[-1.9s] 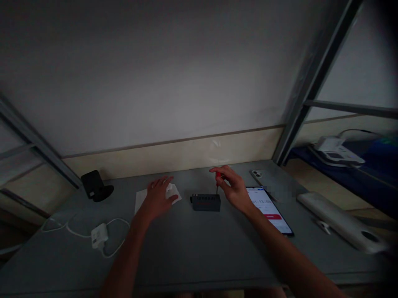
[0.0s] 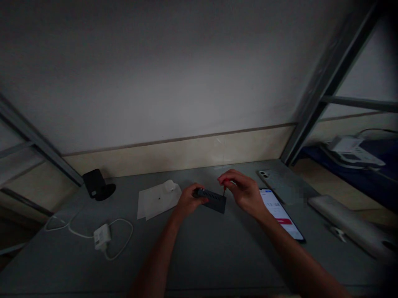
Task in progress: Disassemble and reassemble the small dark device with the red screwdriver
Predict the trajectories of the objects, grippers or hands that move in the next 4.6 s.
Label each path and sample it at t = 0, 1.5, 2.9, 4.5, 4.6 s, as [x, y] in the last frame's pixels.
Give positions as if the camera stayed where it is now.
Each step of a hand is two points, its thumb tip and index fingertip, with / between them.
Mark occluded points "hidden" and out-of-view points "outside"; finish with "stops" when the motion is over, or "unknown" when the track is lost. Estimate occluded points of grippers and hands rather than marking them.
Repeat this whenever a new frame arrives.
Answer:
right hand: [225, 181]/[220, 183] [228, 179]/[220, 178] [224, 188]/[216, 183] [164, 193]/[159, 192] [189, 181]/[187, 179]

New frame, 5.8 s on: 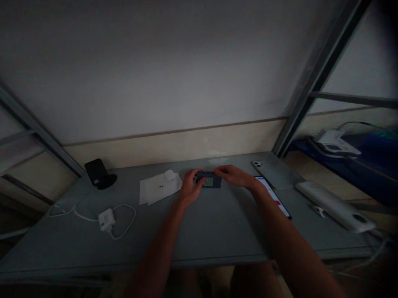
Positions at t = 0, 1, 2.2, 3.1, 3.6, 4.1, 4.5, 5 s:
red screwdriver: [219, 171] [218, 159] stops
right hand: [213, 173]/[211, 175] [220, 156]/[218, 158] [220, 156]/[215, 158] stops

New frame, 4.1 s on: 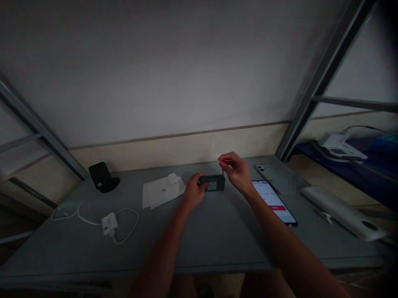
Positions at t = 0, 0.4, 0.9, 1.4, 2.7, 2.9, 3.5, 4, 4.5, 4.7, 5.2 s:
red screwdriver: [223, 164] [222, 163] [222, 164] [211, 167] [211, 171] [210, 172] stops
small dark device: [212, 183] [212, 183] [211, 183] [214, 188] [216, 189] stops
left hand: [206, 184]/[206, 177] [206, 184]/[205, 178] [206, 184]/[206, 178] [210, 188]/[210, 180] [212, 190]/[212, 183] [213, 190]/[213, 182] [214, 191]/[214, 185] stops
right hand: [221, 162]/[220, 161] [221, 162]/[218, 159] [223, 161]/[219, 158] [211, 167]/[212, 165] [209, 172]/[207, 172] [211, 171]/[205, 172] [210, 172]/[204, 173] stops

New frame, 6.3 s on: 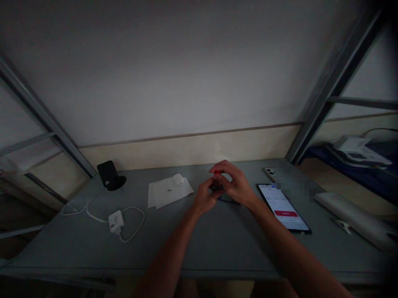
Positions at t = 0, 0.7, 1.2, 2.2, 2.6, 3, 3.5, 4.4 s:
red screwdriver: [217, 174] [244, 163] hidden hidden hidden hidden [243, 160] [220, 172]
small dark device: [224, 194] [226, 190] [219, 174] [220, 179] [222, 179] [219, 179] [221, 184] [224, 192]
left hand: [222, 192]/[221, 189] [214, 185]/[218, 183] [212, 183]/[211, 177] [221, 190]/[221, 179] [220, 187]/[217, 172] [219, 185]/[211, 168] [221, 185]/[216, 173] [226, 191]/[220, 181]
right hand: [219, 174]/[212, 174] [240, 158]/[233, 158] [221, 171]/[223, 164] [223, 172]/[222, 165] [225, 172]/[223, 171] [224, 174]/[222, 173] [246, 154]/[242, 154] [221, 170]/[213, 168]

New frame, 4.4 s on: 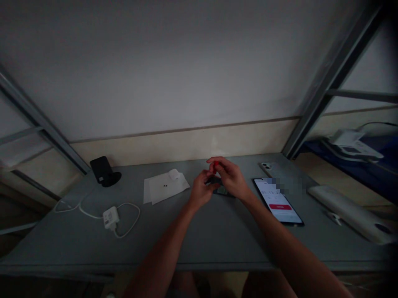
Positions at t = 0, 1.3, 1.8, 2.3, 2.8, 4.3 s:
red screwdriver: [215, 167] [211, 171] [216, 172] [214, 171] [233, 161] [248, 170]
left hand: [221, 186]/[216, 176] [219, 185]/[219, 183] stops
right hand: [216, 165]/[208, 163] [211, 174]/[204, 175] [217, 170]/[208, 172] [214, 173]/[209, 175] [238, 153]/[236, 154] [249, 166]/[248, 165]

